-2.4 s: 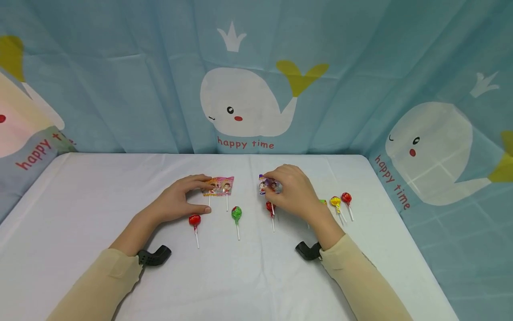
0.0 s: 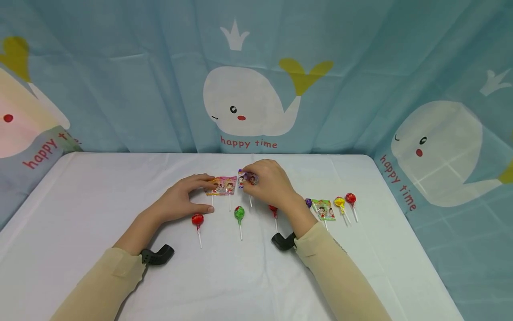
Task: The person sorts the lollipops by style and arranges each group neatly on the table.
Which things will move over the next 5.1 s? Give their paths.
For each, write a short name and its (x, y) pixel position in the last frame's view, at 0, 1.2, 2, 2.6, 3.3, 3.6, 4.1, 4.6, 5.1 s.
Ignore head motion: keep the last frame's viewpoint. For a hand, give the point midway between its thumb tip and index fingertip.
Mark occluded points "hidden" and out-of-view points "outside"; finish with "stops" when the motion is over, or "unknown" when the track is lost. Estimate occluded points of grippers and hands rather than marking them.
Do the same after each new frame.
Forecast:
flat lollipop in purple wrapper: (248, 179) (244, 183) (241, 183) stops
right hand: (239, 178) (233, 183) (232, 183) (230, 184) stops

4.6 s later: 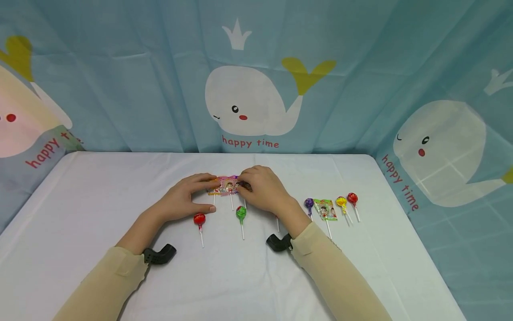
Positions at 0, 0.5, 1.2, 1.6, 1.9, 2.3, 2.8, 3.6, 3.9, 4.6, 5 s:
right hand: (231, 185) (230, 187) (234, 189) (236, 189) (239, 190) (240, 190) (242, 190) (250, 198) (253, 200) (261, 203) (265, 204)

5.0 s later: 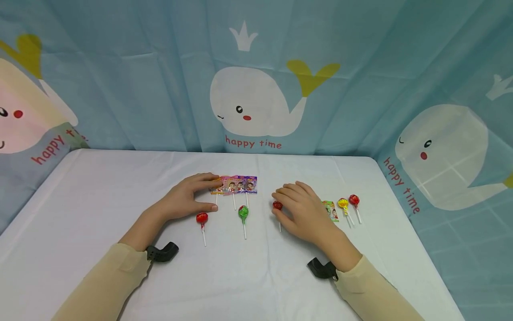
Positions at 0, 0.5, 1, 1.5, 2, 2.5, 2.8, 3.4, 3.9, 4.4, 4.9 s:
right hand: (267, 205) (274, 206) (281, 207) (285, 206) (289, 205) (295, 202) (296, 202) (303, 203) (312, 206) (318, 211) (319, 212)

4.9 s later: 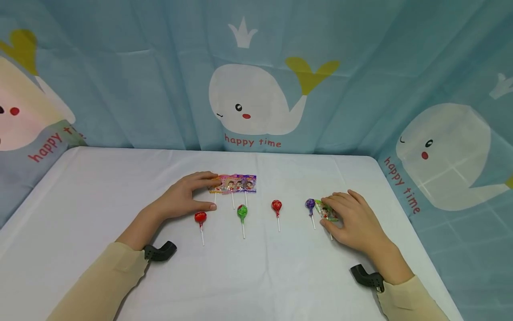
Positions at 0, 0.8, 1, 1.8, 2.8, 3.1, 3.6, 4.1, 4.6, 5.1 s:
flat lollipop in green wrapper: (326, 210) (326, 209) (326, 209) (327, 208) (327, 205) (328, 204) (328, 201) (327, 198) (325, 196) (323, 193)
right hand: (319, 212) (318, 212) (317, 212) (319, 212) (320, 208) (320, 207) (320, 204) (320, 201) (318, 198) (316, 196)

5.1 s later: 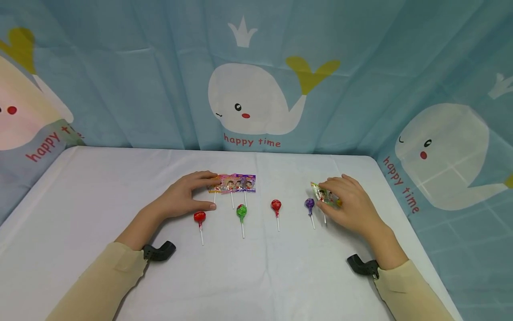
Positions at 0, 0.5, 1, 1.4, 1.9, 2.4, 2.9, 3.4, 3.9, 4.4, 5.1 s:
flat lollipop in green wrapper: (322, 193) (321, 189) (319, 188) (317, 186) (316, 184) (317, 186) (311, 184) (306, 183) (301, 181) (292, 179) (285, 178)
right hand: (315, 196) (314, 193) (312, 191) (310, 189) (310, 188) (309, 188) (302, 187) (299, 186) (291, 185) (284, 184) (276, 181)

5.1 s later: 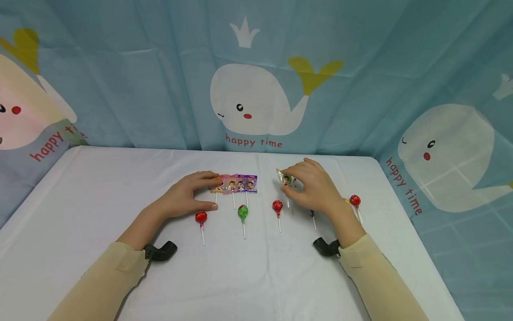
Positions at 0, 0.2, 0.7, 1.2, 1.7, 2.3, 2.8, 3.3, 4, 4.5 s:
flat lollipop in green wrapper: (287, 178) (285, 178) (276, 178) (271, 177) (265, 178) (260, 180) stops
right hand: (277, 182) (275, 182) (267, 181) (261, 180) (254, 181) (249, 182) (248, 183) stops

